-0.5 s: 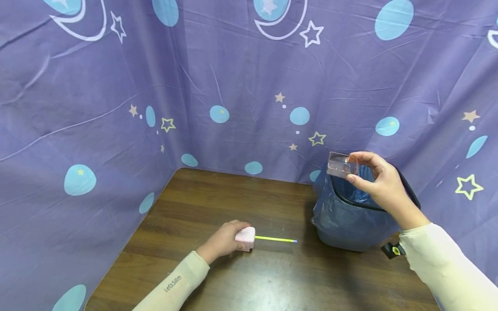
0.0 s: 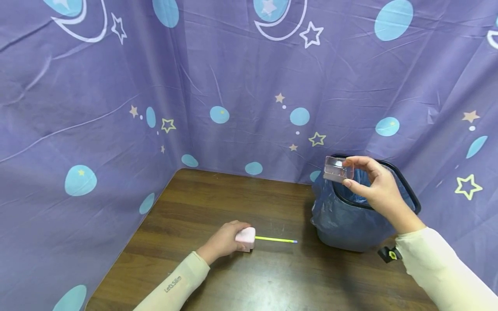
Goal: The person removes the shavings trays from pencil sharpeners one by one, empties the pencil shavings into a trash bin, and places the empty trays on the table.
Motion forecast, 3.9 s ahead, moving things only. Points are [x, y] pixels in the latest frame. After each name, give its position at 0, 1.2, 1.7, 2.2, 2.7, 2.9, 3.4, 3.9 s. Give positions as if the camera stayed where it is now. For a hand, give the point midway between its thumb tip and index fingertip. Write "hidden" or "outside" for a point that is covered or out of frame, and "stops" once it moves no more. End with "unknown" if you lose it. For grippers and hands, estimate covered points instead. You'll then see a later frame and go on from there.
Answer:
clear plastic shavings tray: [338, 170] [329, 182] [328, 185] [326, 190] [323, 195] [322, 196] [319, 201] [315, 207]
right hand: [339, 171] [330, 183] [330, 186] [327, 191] [324, 196] [323, 198] [320, 202] [315, 208]

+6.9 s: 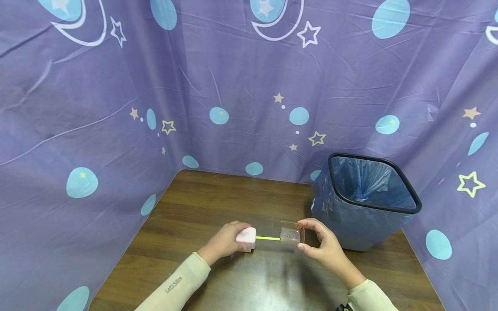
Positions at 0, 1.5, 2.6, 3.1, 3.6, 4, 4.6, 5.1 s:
clear plastic shavings tray: [292, 233] [287, 246] [285, 251] [283, 254] [282, 256] [281, 258] stops
right hand: [293, 235] [289, 247] [285, 252] [283, 255] [282, 256] stops

